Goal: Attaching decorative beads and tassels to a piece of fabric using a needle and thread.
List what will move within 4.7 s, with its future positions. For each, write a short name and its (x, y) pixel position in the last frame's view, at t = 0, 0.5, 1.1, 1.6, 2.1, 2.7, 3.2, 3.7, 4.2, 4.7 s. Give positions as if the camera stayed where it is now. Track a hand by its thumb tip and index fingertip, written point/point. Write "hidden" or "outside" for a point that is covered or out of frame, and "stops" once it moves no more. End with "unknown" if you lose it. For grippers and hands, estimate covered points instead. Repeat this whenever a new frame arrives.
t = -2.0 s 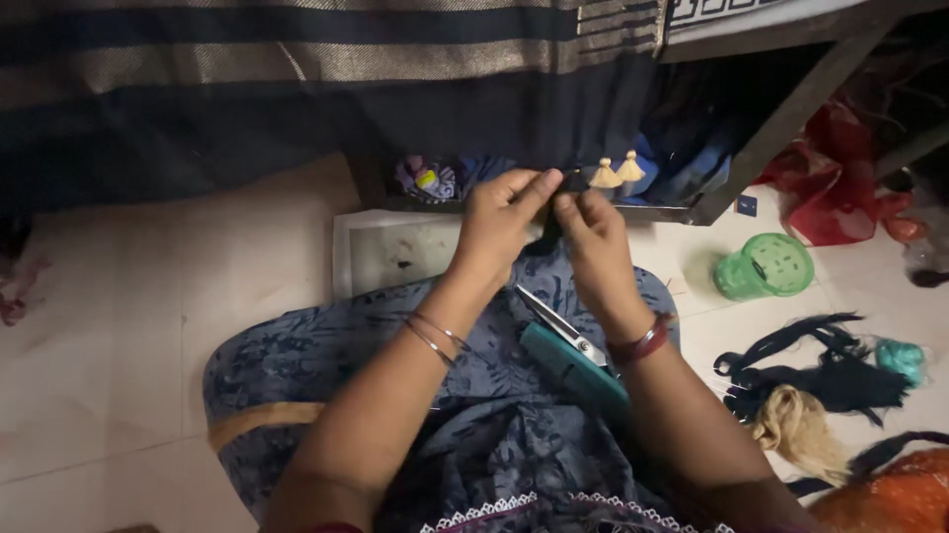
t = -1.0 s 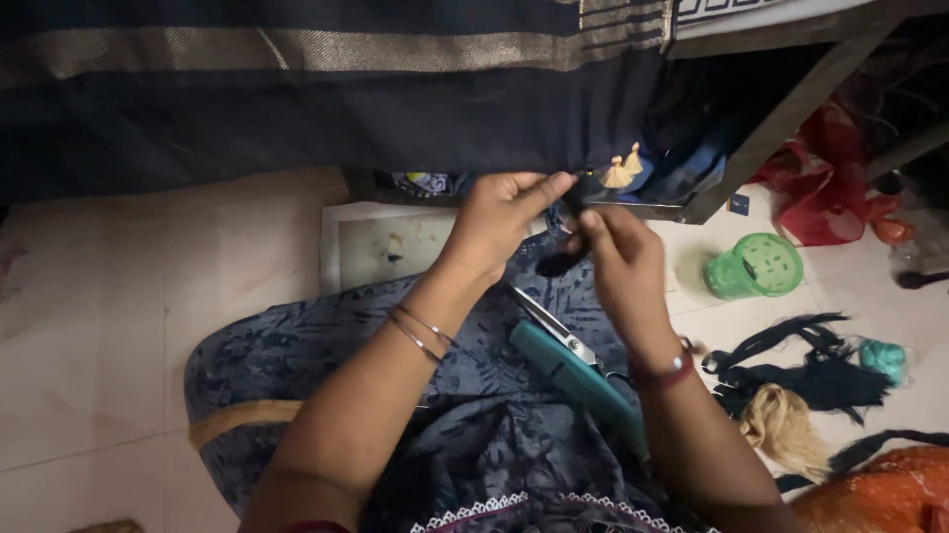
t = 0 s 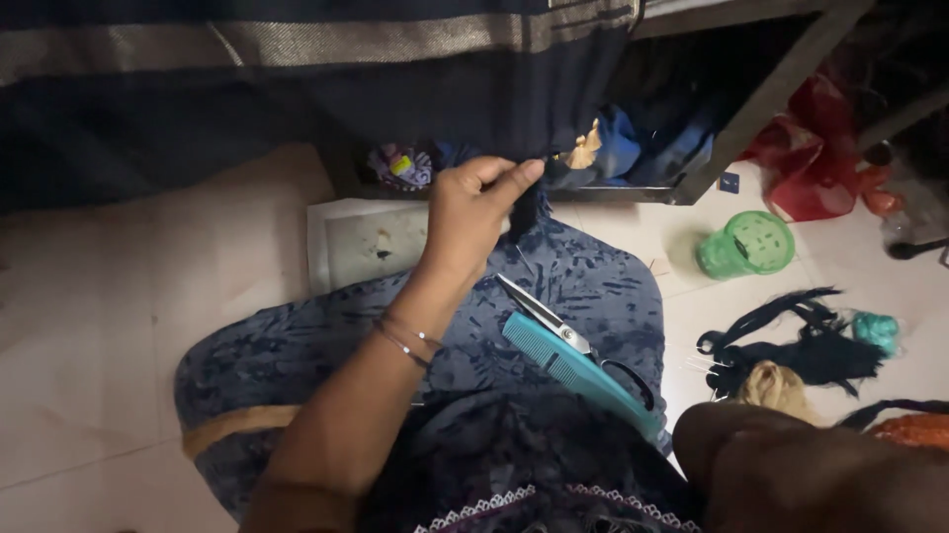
navy fabric with gold stripes: (311, 77) (312, 78) (310, 80) (320, 82) (327, 82) (350, 89) (353, 96) (339, 102) (335, 92) (347, 93)
dark thread bundle with needle: (523, 216) (526, 224) (525, 229) (525, 249) (518, 232) (533, 235) (506, 249) (507, 246) (507, 243) hidden
thin gold thread: hidden (523, 182) hidden hidden (505, 216) (532, 246) (533, 233) (534, 222) (536, 210) hidden
left hand: (538, 166)/(533, 186) (538, 174)/(542, 191) (527, 170)/(528, 185) (538, 188)/(537, 205) (529, 172)/(522, 198) (555, 198)/(542, 215) (535, 202)/(526, 215) (511, 203)/(505, 186) (521, 200)/(527, 189) (528, 205)/(522, 193)

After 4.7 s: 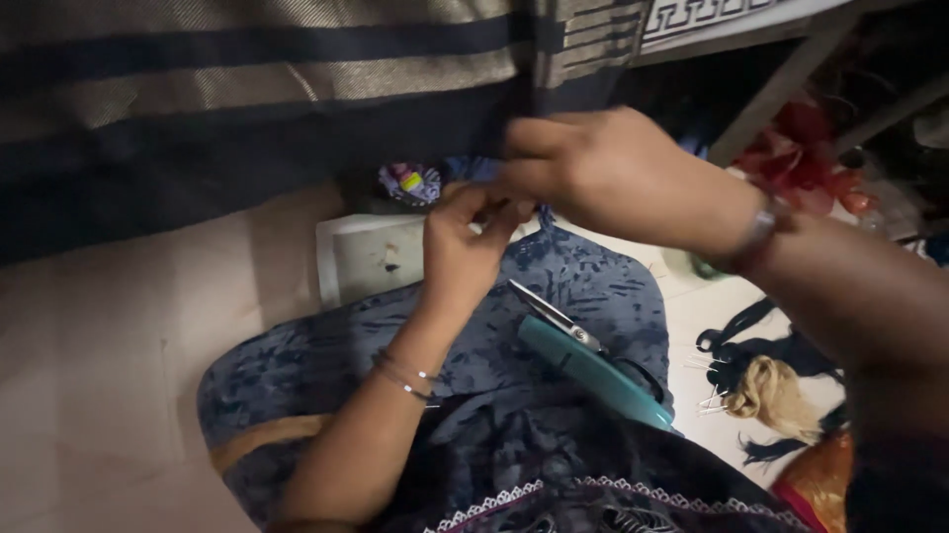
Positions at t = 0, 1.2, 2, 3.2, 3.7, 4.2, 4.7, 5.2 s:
navy fabric with gold stripes: (348, 107) (349, 104) (323, 115) (332, 115) (331, 116) (327, 121) (341, 112) (329, 112)
dark thread bundle with needle: hidden (495, 244) (501, 222) (515, 228) (511, 231) (508, 229) (509, 237) (511, 228)
thin gold thread: hidden hidden (526, 200) (515, 197) (514, 198) (502, 188) (489, 178) (524, 192)
left hand: (524, 205)/(518, 195) (507, 199)/(502, 190) (529, 212)/(512, 201) (502, 204)/(499, 205) (477, 167)/(486, 178) (494, 195)/(490, 195) (469, 172)/(473, 176) (510, 194)/(505, 183)
right hand: (542, 199)/(510, 181) (513, 178)/(513, 169) (545, 192)/(539, 193) (549, 196)/(546, 198) (542, 198)/(544, 198) (535, 202)/(541, 203) (540, 200)/(544, 201) (542, 197)/(549, 197)

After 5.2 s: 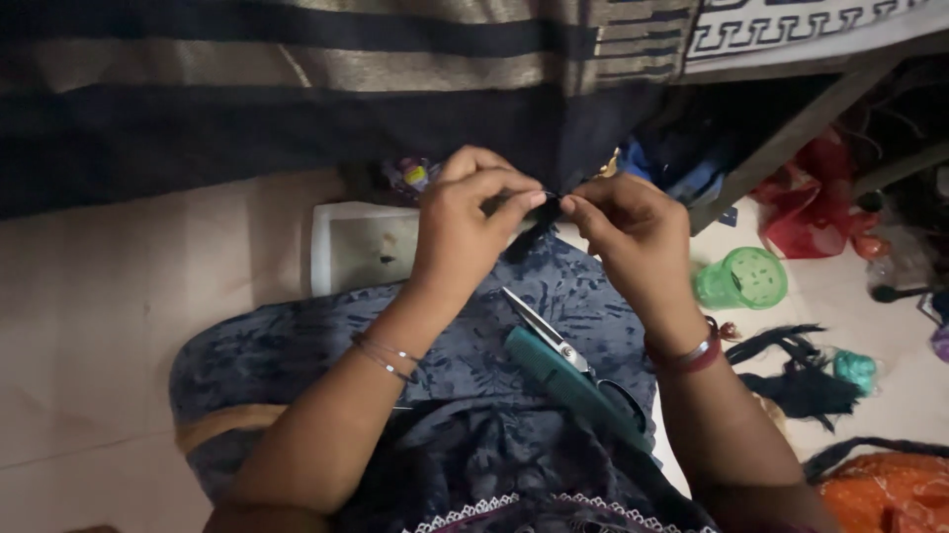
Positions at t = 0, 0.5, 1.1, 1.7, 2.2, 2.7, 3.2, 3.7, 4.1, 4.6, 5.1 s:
dark thread bundle with needle: (532, 232) (517, 222) (535, 206) (512, 230) (539, 245) (548, 233) (557, 220) (561, 220) (546, 243) (557, 229) (555, 240)
thin gold thread: (550, 197) (547, 201) (544, 206) hidden hidden (555, 212) (563, 210) (572, 208) (579, 207) (577, 201) hidden
left hand: (536, 198)/(532, 187) (551, 214)/(544, 210) (543, 227)/(539, 221) (550, 220)/(545, 207) (542, 212)/(537, 209) (548, 219)/(547, 218) (541, 238)/(544, 227) (560, 244)/(568, 221) (552, 217)/(557, 196) (559, 196)/(547, 196) (567, 211)/(560, 202)
right hand: (568, 204)/(574, 205) (563, 192)/(570, 190) (570, 197)/(571, 180) (583, 222)/(571, 204) (564, 219)/(547, 189) (576, 220)/(568, 203) (587, 180)/(595, 176) (582, 224)/(587, 218) (599, 218)/(595, 207) (623, 226)/(595, 203) (596, 202)/(609, 179)

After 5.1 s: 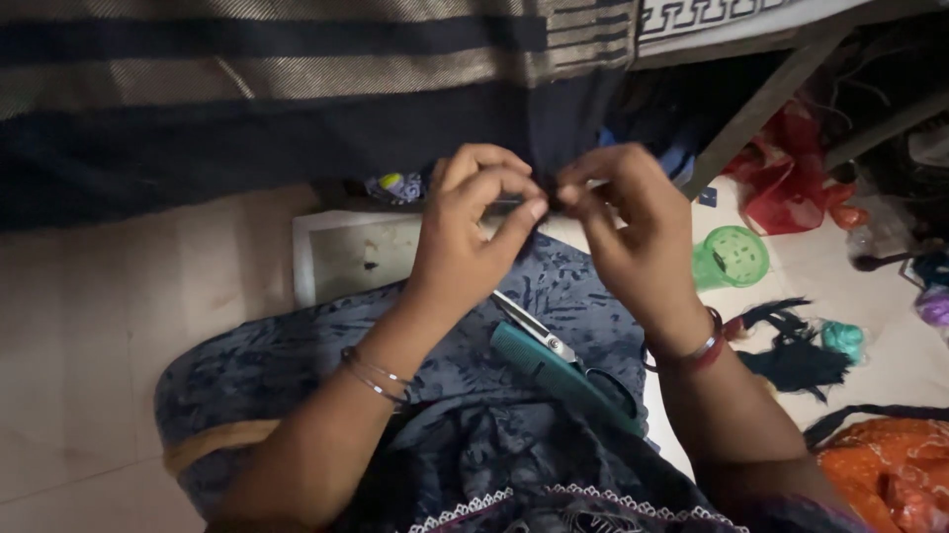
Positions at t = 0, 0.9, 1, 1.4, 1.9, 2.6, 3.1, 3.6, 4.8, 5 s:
navy fabric with gold stripes: (319, 104) (316, 107) (315, 103) (318, 104) (318, 107) (313, 103) (317, 101) (312, 106) (325, 74) (328, 74)
dark thread bundle with needle: (528, 237) (511, 233) (510, 233) hidden hidden hidden (540, 236) hidden (512, 222) (515, 221)
thin gold thread: hidden hidden hidden hidden (540, 188) (545, 202) (548, 211) (534, 212) (516, 169) (519, 165)
teal plastic comb: (565, 379) (565, 379) (565, 379) (565, 379) (565, 379) (565, 379) (565, 379) (565, 379) (505, 387) (538, 378)
left hand: (538, 207)/(530, 198) (515, 197)/(514, 197) (517, 198)/(516, 197) (511, 201)/(503, 198) (535, 208)/(530, 202) (545, 224)/(540, 216) (519, 193)/(517, 199) (531, 235)/(526, 229) (517, 189)/(510, 188) (517, 187)/(512, 185)
right hand: (566, 196)/(577, 172) (534, 198)/(554, 139) (532, 198)/(555, 150) (532, 198)/(523, 185) (554, 210)/(549, 196) (559, 222)/(566, 207) (577, 205)/(591, 208) (538, 243)/(544, 238) (524, 382)/(534, 357) (578, 367)/(575, 343)

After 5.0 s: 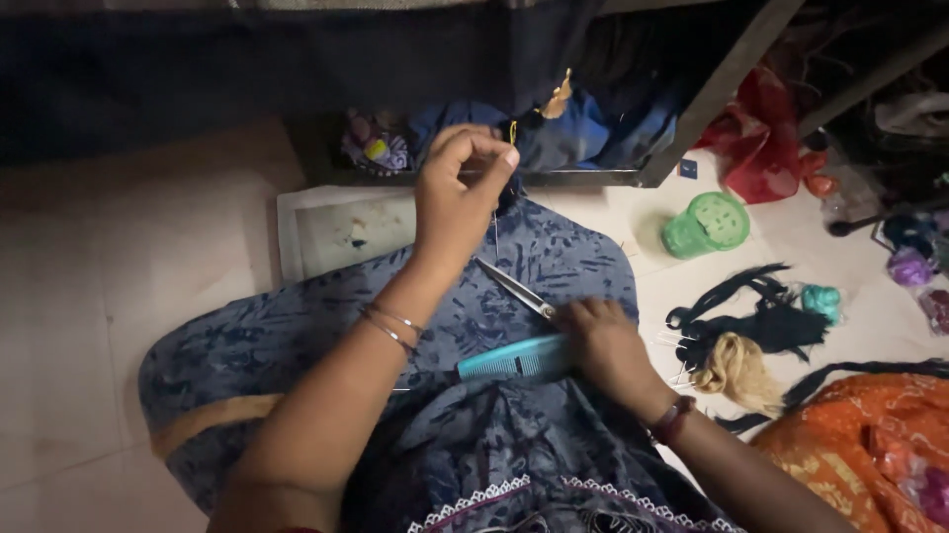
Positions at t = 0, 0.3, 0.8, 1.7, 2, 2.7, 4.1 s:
navy fabric with gold stripes: (308, 33) (292, 43) (275, 65) (289, 56) (275, 55) (283, 50) (309, 75)
dark thread bundle with needle: (510, 192) (505, 200) (498, 199) (498, 204) (488, 207) (501, 186) (477, 197)
thin gold thread: (513, 133) (510, 137) (499, 130) (499, 138) (488, 148) hidden hidden
steel scissors with black handles: (546, 311) (546, 311) (549, 328) (647, 254) (604, 241) (688, 203) (600, 192)
teal plastic comb: (534, 357) (542, 352) (504, 404) stops
left hand: (512, 157)/(507, 155) (511, 156)/(505, 156) (497, 154)/(490, 152) (489, 147)/(478, 155) (477, 155)/(470, 164) (509, 119)/(499, 141) (474, 174)/(482, 174)
right hand: (571, 346)/(568, 322) (600, 387)/(606, 360) (604, 383)/(598, 359) (683, 334)/(684, 322) (649, 313)/(657, 304) (694, 269)/(721, 238) (641, 254)/(649, 216)

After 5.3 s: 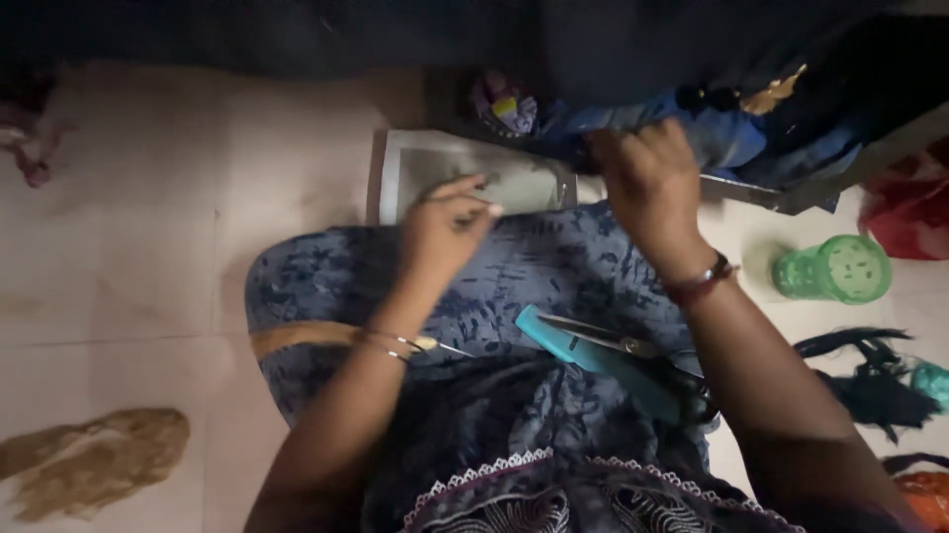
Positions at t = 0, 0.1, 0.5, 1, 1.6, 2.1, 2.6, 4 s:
navy fabric with gold stripes: (489, 22) (489, 22) (489, 22) (489, 22) (471, 2) (476, 14) outside outside
dark thread bundle with needle: (541, 155) (556, 153) (624, 202) (642, 229) (600, 219) (583, 236) (592, 182) (618, 181)
left hand: (492, 211)/(492, 190) (539, 217)/(533, 166) (514, 217)/(531, 201) (640, 125)/(645, 150) (622, 182)/(622, 189) (613, 171)/(627, 209) (603, 137)/(611, 168) (619, 135)/(592, 204)
right hand: (602, 155)/(596, 137) (586, 174)/(582, 151) (836, 154)/(814, 150) (670, 189)/(673, 192) (654, 186)/(643, 193) (624, 194)/(625, 189) (645, 143)/(668, 137) (720, 95)/(729, 102)

